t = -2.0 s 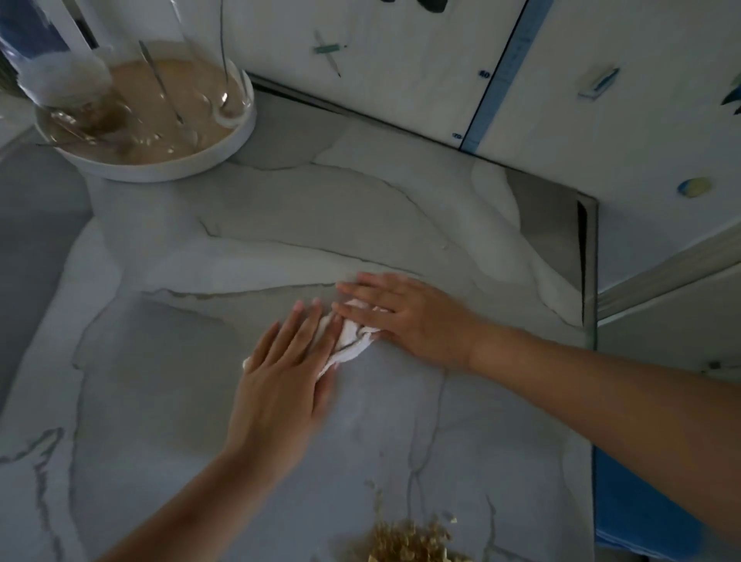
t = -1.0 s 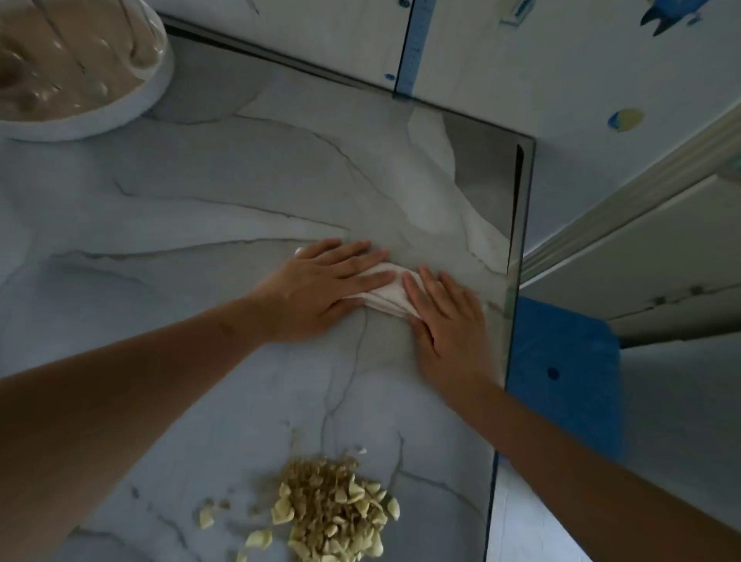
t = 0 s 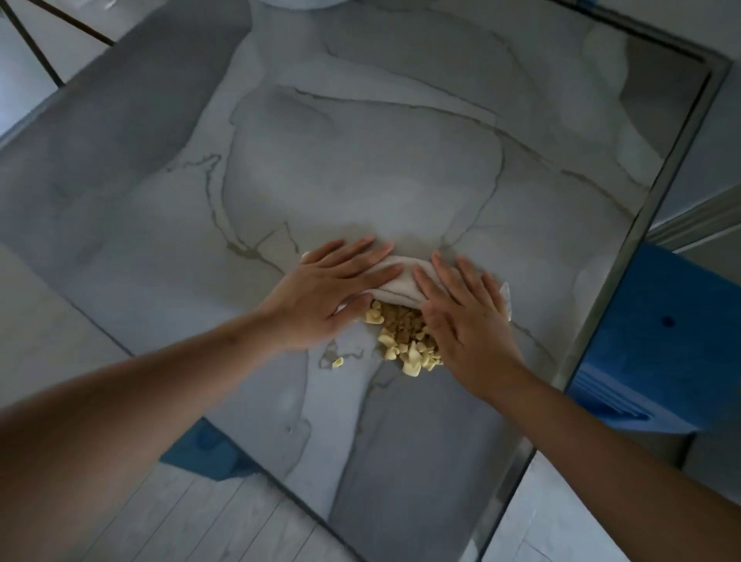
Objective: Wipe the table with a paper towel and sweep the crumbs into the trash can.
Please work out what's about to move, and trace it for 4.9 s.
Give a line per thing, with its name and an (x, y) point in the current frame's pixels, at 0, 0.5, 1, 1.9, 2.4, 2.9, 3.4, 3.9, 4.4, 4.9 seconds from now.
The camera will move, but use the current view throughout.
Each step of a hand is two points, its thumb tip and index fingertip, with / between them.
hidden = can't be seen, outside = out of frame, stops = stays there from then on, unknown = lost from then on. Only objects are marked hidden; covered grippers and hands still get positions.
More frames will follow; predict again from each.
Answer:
white paper towel: (403, 282) (392, 314) (420, 342) (419, 354) (419, 354) (419, 354) (419, 354) (419, 354) (430, 338) (493, 348)
pile of yellow and brown crumbs: (405, 336) (420, 354) (448, 367) (452, 371) (452, 371) (452, 371) (452, 371) (452, 371) (452, 371) (499, 398)
trash can with black liner: hidden (536, 467) (536, 467) (536, 467) (536, 467) (481, 420) (529, 465) (668, 530) (633, 520) (625, 498)
left hand: (370, 288)/(396, 258) (371, 340)/(381, 302) (413, 374)/(398, 329) (615, 317)/(575, 267) (553, 415)/(536, 382) (433, 431)/(422, 423) (450, 463)/(444, 449) (621, 492)/(637, 516) (413, 326)/(412, 287) (479, 378)/(477, 334)
right hand: (430, 300)/(416, 266) (426, 314)/(397, 286) (451, 333)/(408, 310) (652, 261)/(576, 237) (583, 383)/(552, 366) (517, 434)/(524, 421) (588, 479)/(579, 472) (677, 508)/(660, 479) (656, 507)/(650, 449) (643, 482)/(637, 430)

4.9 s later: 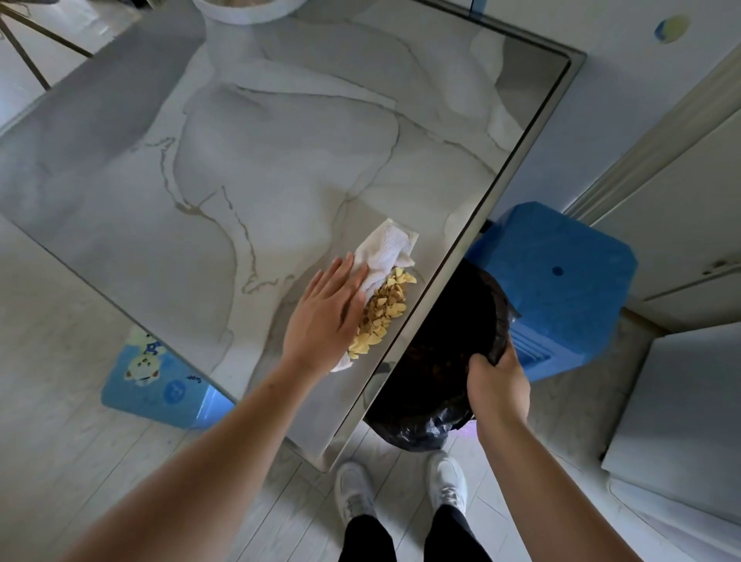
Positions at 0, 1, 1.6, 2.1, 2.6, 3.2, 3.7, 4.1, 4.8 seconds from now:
white paper towel: (370, 269) (450, 308) (497, 347) (464, 360) (467, 368) (472, 375) (478, 380) (460, 370) (473, 355)
pile of yellow and brown crumbs: (381, 311) (413, 349) hidden hidden hidden hidden hidden hidden hidden
trash can with black liner: (440, 353) (445, 362) (474, 343) (489, 356) (485, 359) (487, 360) (474, 363) (456, 370) (447, 385)
left hand: (358, 290)/(362, 261) (421, 316)/(442, 297) (498, 338)/(492, 337) (443, 339)/(453, 342) (464, 360)/(462, 367) (450, 356)/(451, 357) (474, 378)/(470, 361) (462, 393)/(454, 378) (470, 345)/(455, 366)
right hand: (480, 362)/(486, 330) (481, 360)/(495, 321) (505, 371)/(508, 336) (529, 390)/(531, 353) (525, 385)/(529, 349) (536, 388)/(535, 352) (528, 389)/(523, 361) (511, 392)/(506, 363) (484, 392)/(481, 364)

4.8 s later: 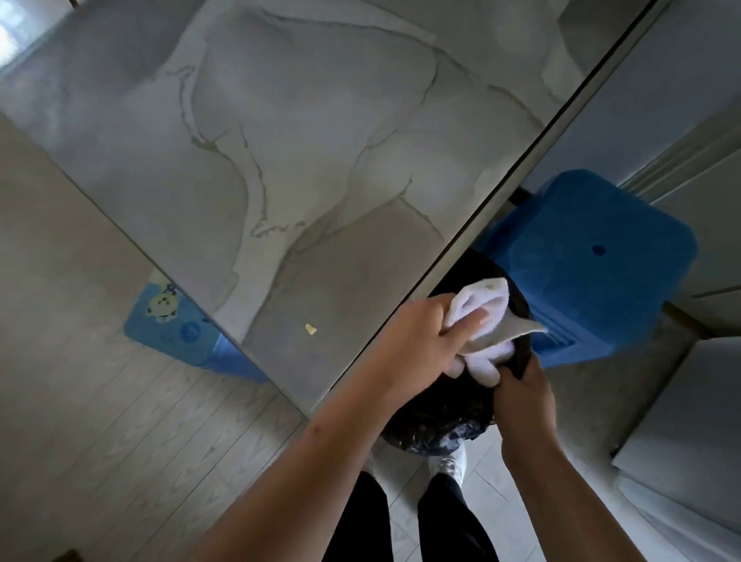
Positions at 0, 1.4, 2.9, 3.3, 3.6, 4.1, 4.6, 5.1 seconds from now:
white paper towel: (486, 324) (447, 382) (452, 372) (439, 380) (440, 375) (438, 365) (455, 357) (463, 369)
trash can with black liner: (454, 353) (446, 377) (450, 369) stops
left hand: (484, 312)/(464, 333) (439, 386)/(433, 374) (446, 382)/(453, 378) (430, 369)/(441, 376) (433, 358)/(444, 370) (434, 358)/(439, 379) (452, 380)/(452, 381) (444, 362)/(445, 370)
right hand: (494, 366)/(495, 337) (508, 416)/(517, 381) (448, 375)/(453, 388) (470, 377)/(461, 381) (453, 379)/(452, 386) (449, 372)/(441, 370) (443, 359)/(445, 365) (463, 372)/(453, 377)

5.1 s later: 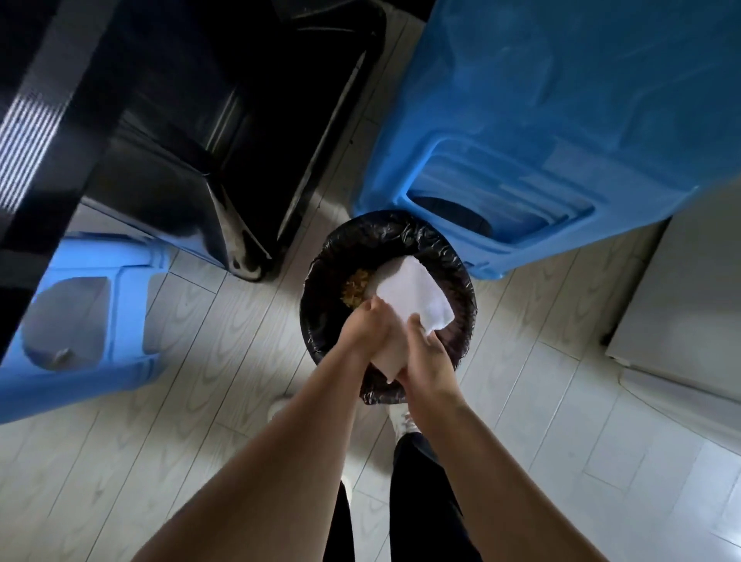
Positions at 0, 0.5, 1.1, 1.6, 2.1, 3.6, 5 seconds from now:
white paper towel: (408, 304) (426, 322) (437, 332) (432, 322) (396, 327) (390, 328) (389, 334)
left hand: (377, 298)/(383, 309) (372, 312)/(377, 322) (360, 301)/(386, 318) (403, 312)/(406, 327) (347, 297)/(360, 307) (347, 316)/(354, 321) (354, 318)/(356, 324)
right hand: (406, 313)/(393, 322) (439, 329)/(420, 323) (431, 341)/(424, 340) (430, 333)/(419, 337) (417, 339)/(442, 341) (410, 329)/(401, 326) (419, 321)/(431, 333)

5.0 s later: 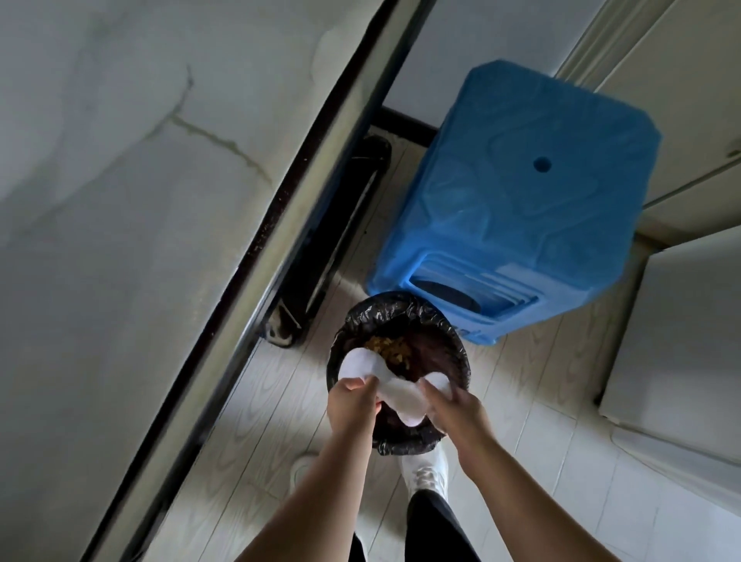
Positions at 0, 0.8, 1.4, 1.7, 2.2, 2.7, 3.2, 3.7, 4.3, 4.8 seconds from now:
white paper towel: (397, 389) (425, 379) hidden hidden hidden hidden hidden outside outside outside
left hand: (371, 376)/(372, 381) (511, 512)/(473, 506) unknown
right hand: (419, 379)/(430, 389) (463, 386)/(461, 393) unknown

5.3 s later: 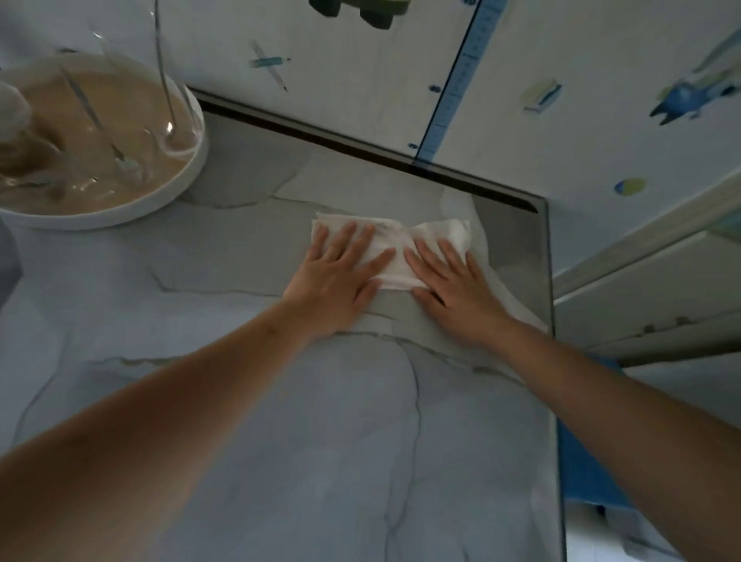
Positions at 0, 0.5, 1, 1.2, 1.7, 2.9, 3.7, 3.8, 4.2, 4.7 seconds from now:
white paper towel: (396, 250) (386, 410) outside outside outside outside outside outside outside outside
left hand: (377, 282)/(388, 250) (338, 427)/(363, 391) outside outside outside outside outside outside outside outside
right hand: (417, 288)/(408, 251) (375, 490)/(389, 425) outside outside outside outside outside outside (534, 561)/outside outside

